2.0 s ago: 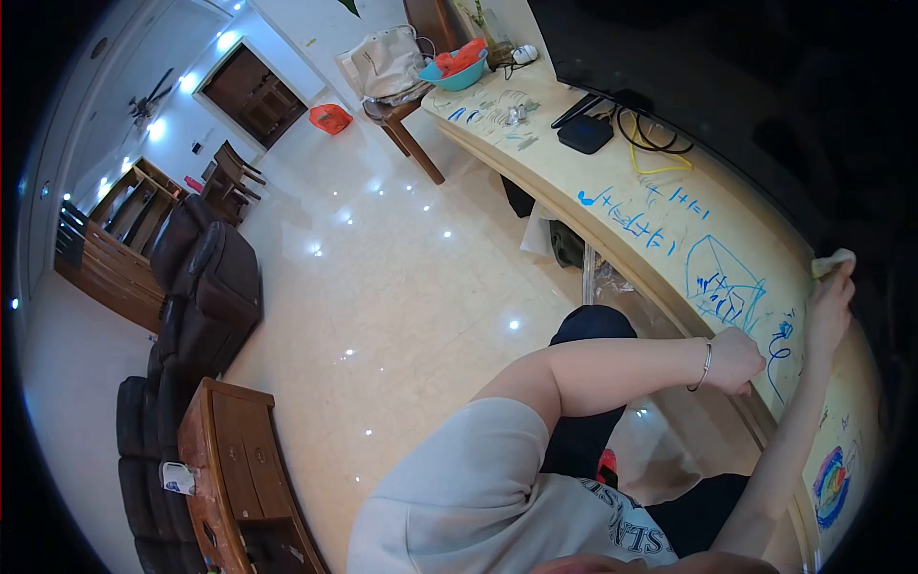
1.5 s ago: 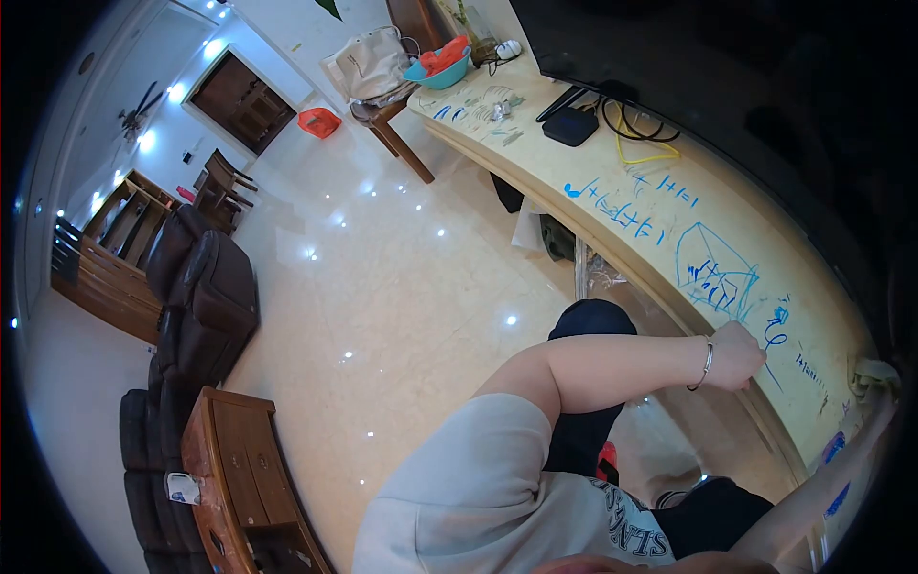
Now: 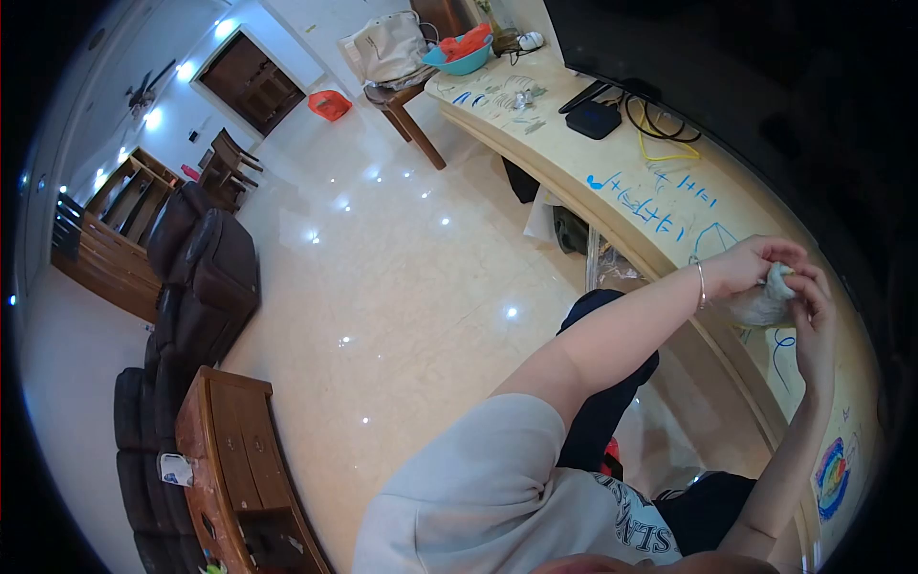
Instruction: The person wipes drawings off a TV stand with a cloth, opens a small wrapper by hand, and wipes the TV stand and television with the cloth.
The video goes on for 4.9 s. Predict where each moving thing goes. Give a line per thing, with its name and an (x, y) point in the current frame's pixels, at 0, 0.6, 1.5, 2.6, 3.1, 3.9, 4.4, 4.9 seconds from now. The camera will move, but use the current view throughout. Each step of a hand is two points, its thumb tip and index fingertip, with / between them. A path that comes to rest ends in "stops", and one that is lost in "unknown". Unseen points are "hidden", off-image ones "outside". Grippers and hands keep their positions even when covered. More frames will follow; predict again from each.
gray cloth with yellow trim: (765, 296) (796, 314) (795, 339) (722, 245) (669, 189) (656, 175) (767, 307) (665, 182)
left hand: (781, 278)/(800, 256) (770, 329)/(775, 301) (770, 354)/(779, 330) (741, 278)/(746, 235) (710, 206)/(690, 170) (686, 184)/(665, 152) (778, 373)/(798, 337) (701, 198)/(684, 163)
right hand: (797, 306)/(791, 285) (853, 312)/(853, 300) (846, 316)/(846, 298) (758, 391)/(764, 368) (768, 382)/(772, 358) (762, 387)/(769, 394) (766, 396)/(772, 401) (758, 394)/(765, 401)

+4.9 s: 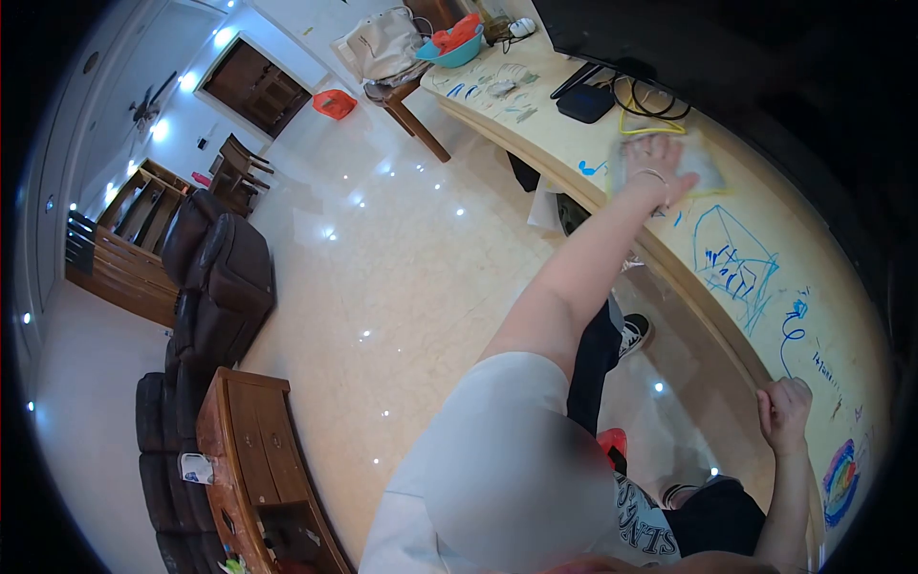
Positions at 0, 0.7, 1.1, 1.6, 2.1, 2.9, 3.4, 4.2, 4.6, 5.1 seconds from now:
gray cloth with yellow trim: (661, 164) (771, 288) (652, 162) (761, 256) (714, 194) (794, 313) (669, 162) (790, 301) (684, 175) (791, 325)
left hand: (699, 179)/(681, 142) (779, 361)/(802, 320) (683, 177)/(665, 141) (789, 319)/(799, 275) (742, 224)/(735, 181) (801, 378)/(823, 341) (703, 177)/(684, 141) (792, 346)/(811, 304) (711, 191)/(693, 152) (788, 398)/(816, 357)
right hand: (763, 392)/(770, 400) (762, 390)/(770, 398) (763, 391)/(770, 397) (764, 391)/(769, 396) (761, 398)/(768, 400) (727, 456)/(740, 425) (729, 460)/(743, 426) (723, 466)/(737, 430) (723, 468)/(738, 433) (723, 477)/(738, 443)

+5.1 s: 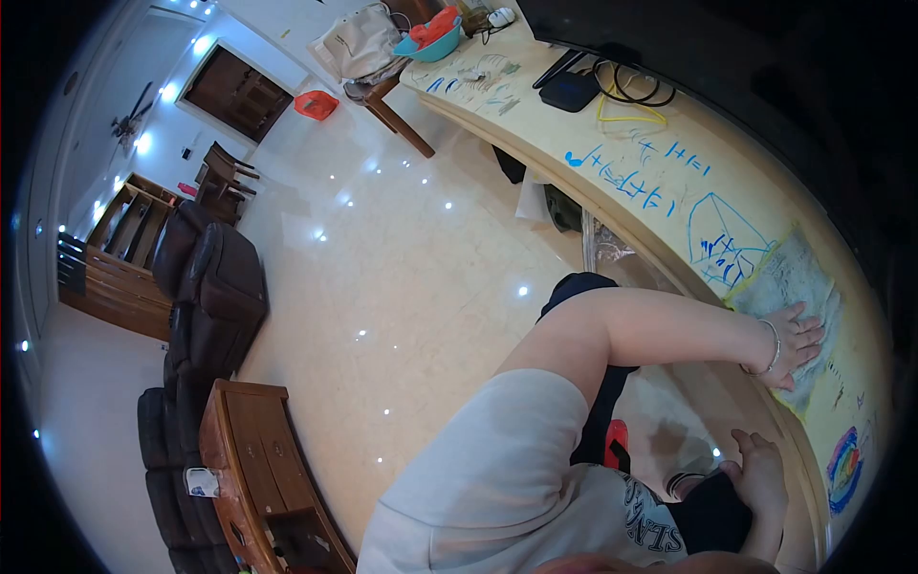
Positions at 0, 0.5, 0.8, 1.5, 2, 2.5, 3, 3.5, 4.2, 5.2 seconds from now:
gray cloth with yellow trim: (790, 314) (716, 207) (679, 165) (757, 240) (682, 166) (785, 280) (652, 154) (787, 269) (655, 156) (752, 227)
left hand: (790, 389)/(817, 346) (739, 241)/(736, 189) (716, 190)/(698, 148) (772, 280)/(783, 236) (724, 194)/(707, 152) (791, 343)/(812, 303) (686, 170)/(667, 131) (808, 334)/(820, 288) (688, 173)/(673, 135) (768, 266)/(777, 222)
right hand: (726, 470)/(739, 436) (725, 457)/(737, 423) (726, 462)/(737, 429) (726, 450)/(737, 418) (728, 461)/(737, 428) (728, 452)/(738, 419) (727, 455)/(737, 422) (728, 465)/(740, 432) (726, 452)/(737, 417) (727, 450)/(738, 415)

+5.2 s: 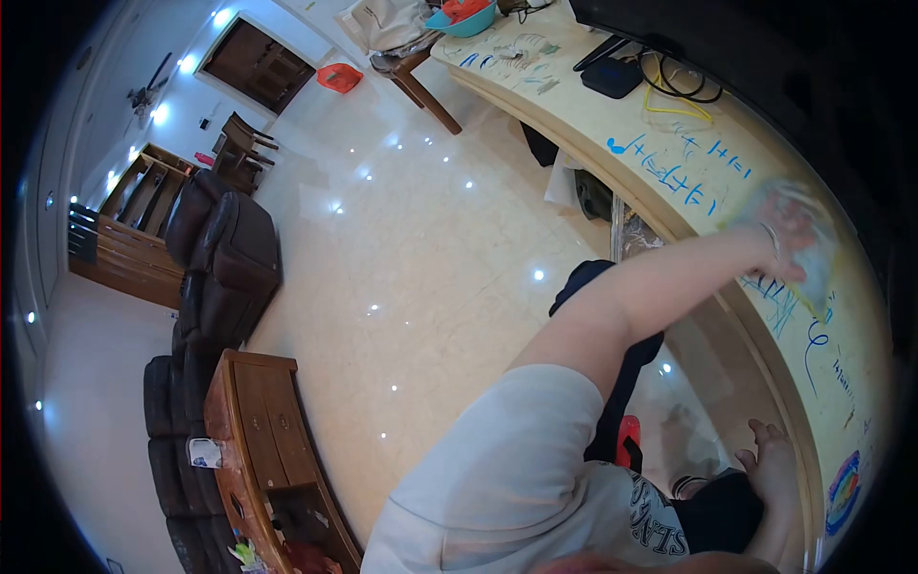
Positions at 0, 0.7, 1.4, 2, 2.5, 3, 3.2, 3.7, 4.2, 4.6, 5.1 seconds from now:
gray cloth with yellow trim: (787, 237) (789, 237) (701, 157) (799, 263) (720, 172) (740, 180) (802, 277) (740, 190) (746, 184) (806, 276) (705, 158)
left hand: (800, 279)/(811, 235) (817, 304)/(826, 254) (732, 180)/(721, 139) (815, 331)/(831, 289) (748, 201)/(740, 156) (782, 230)/(773, 180) (814, 349)/(831, 304) (762, 228)/(763, 180) (785, 231)/(776, 180) (817, 344)/(835, 303) (735, 180)/(721, 137)
right hand: (743, 459)/(757, 425) (741, 476)/(755, 444) (741, 461)/(754, 426) (743, 475)/(757, 440) (743, 463)/(757, 429) (743, 479)/(758, 445) (745, 473)/(761, 438) (743, 462)/(757, 428) (742, 478)/(758, 446) (742, 468)/(757, 434) (740, 466)/(754, 432)

